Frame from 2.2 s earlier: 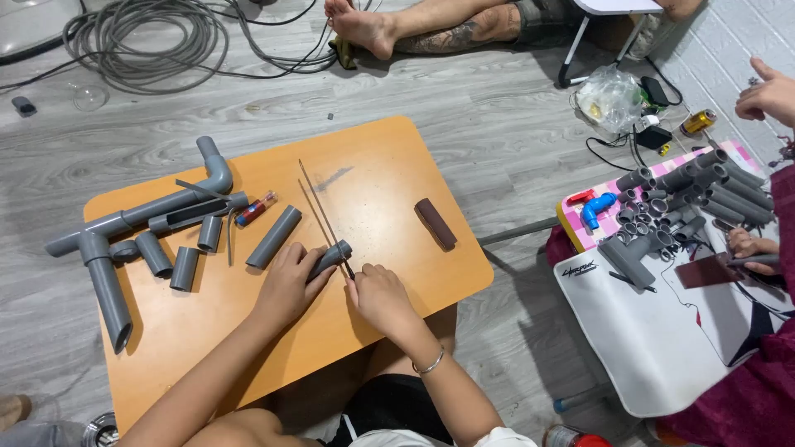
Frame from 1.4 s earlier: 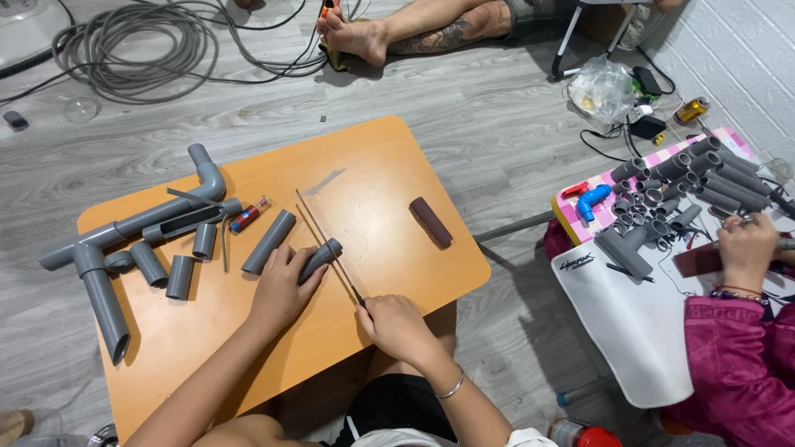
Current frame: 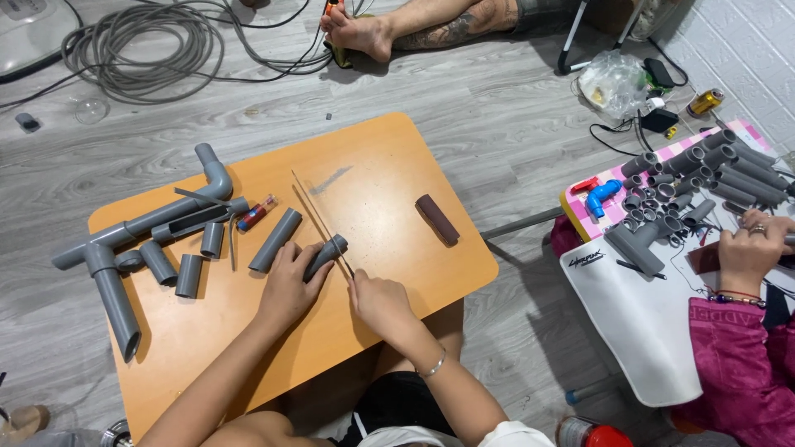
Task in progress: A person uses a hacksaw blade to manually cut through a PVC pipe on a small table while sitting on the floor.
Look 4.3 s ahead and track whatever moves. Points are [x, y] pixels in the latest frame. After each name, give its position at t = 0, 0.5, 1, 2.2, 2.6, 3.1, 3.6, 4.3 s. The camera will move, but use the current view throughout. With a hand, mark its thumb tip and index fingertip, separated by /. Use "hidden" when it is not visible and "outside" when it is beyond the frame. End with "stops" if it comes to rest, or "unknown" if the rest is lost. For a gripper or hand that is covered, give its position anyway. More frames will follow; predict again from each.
hacksaw blade: [337, 247] [357, 276] [336, 242] [337, 244] [343, 257] [355, 274] [336, 242] [356, 279]
right hand: [351, 282]/[362, 287] [376, 311]/[389, 319] [348, 271]/[361, 282] [349, 275]/[363, 288] [357, 292]/[371, 305] [374, 311]/[386, 321] [346, 270]/[360, 284] [371, 313]/[385, 323]

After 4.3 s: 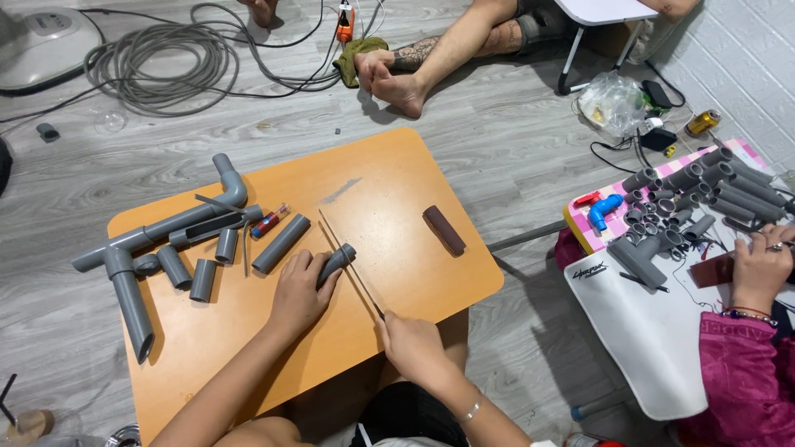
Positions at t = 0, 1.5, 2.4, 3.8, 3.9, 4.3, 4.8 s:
hacksaw blade: [365, 287] [352, 267] [347, 257] stops
right hand: [380, 320]/[393, 331] [363, 295]/[377, 312] [355, 286]/[370, 300] stops

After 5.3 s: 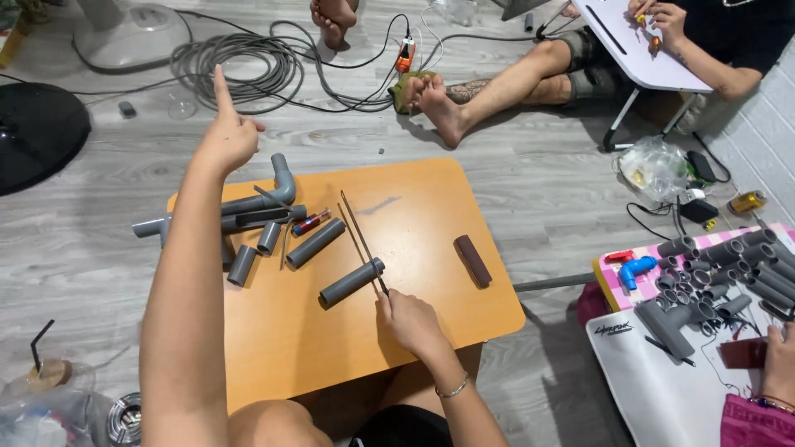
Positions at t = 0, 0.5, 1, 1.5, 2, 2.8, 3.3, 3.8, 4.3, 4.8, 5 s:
hacksaw blade: [375, 268] [377, 269] [377, 269] [377, 266] [377, 265] [376, 267] [380, 269] [380, 269] [390, 294] [376, 263] [381, 269]
left hand: [240, 129]/[213, 68] [247, 128]/[210, 79] [356, 290]/[335, 268] [363, 283]/[353, 270] [364, 283]/[354, 270] [366, 278]/[358, 267] [372, 287]/[363, 274] stops
right hand: [382, 297]/[395, 315] [383, 295]/[395, 313] [381, 293]/[392, 311] [383, 292]/[394, 310] [383, 293]/[396, 310] [384, 296]/[395, 315] [386, 293]/[395, 310] [387, 303]/[398, 321] [400, 326]/[413, 348] [381, 293]/[394, 311] [384, 301]/[397, 319]

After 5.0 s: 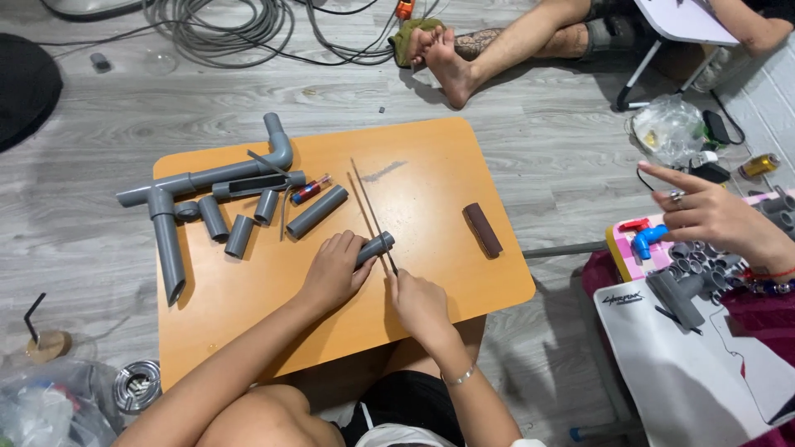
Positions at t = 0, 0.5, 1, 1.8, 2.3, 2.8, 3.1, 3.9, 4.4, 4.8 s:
hacksaw blade: [384, 241] [386, 247] [383, 237] [395, 270] stops
right hand: [388, 274]/[400, 292] [394, 278]/[404, 300] [386, 265]/[400, 284] [408, 308]/[428, 329] [404, 307]/[419, 321] [403, 309]/[414, 317] [397, 296]/[412, 323] [405, 296]/[401, 318] stops

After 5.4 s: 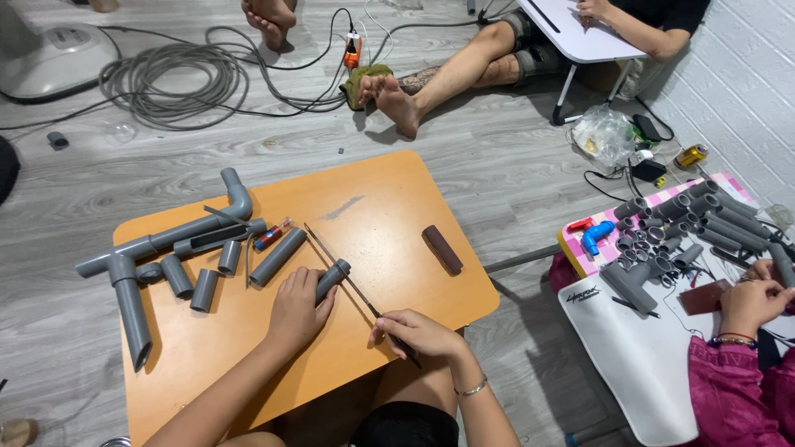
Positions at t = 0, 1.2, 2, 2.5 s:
hacksaw blade: [361, 296] [362, 294] [344, 272] [346, 270]
right hand: [378, 319]/[377, 339] [383, 319]/[376, 341] [356, 299]/[369, 316] [356, 300]/[368, 324]

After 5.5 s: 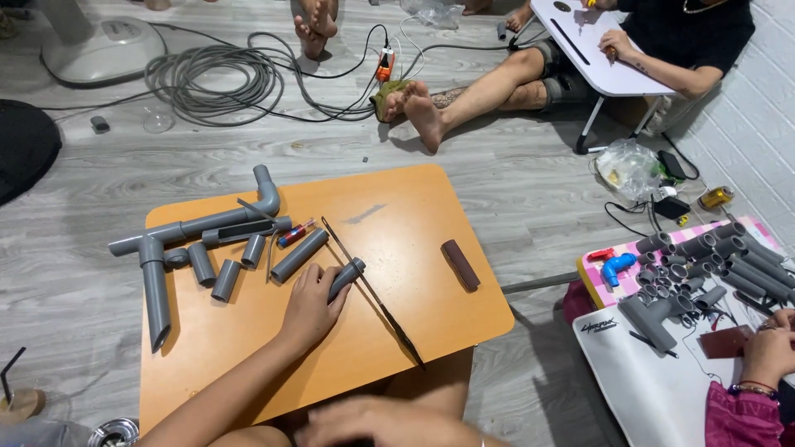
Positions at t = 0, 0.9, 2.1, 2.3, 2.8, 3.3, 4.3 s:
right hand: outside [441, 173]/[444, 135] [265, 164]/[242, 90] [243, 163]/[212, 88] [169, 164]/[84, 126] [204, 179]/[134, 139] [382, 337]/[394, 331]

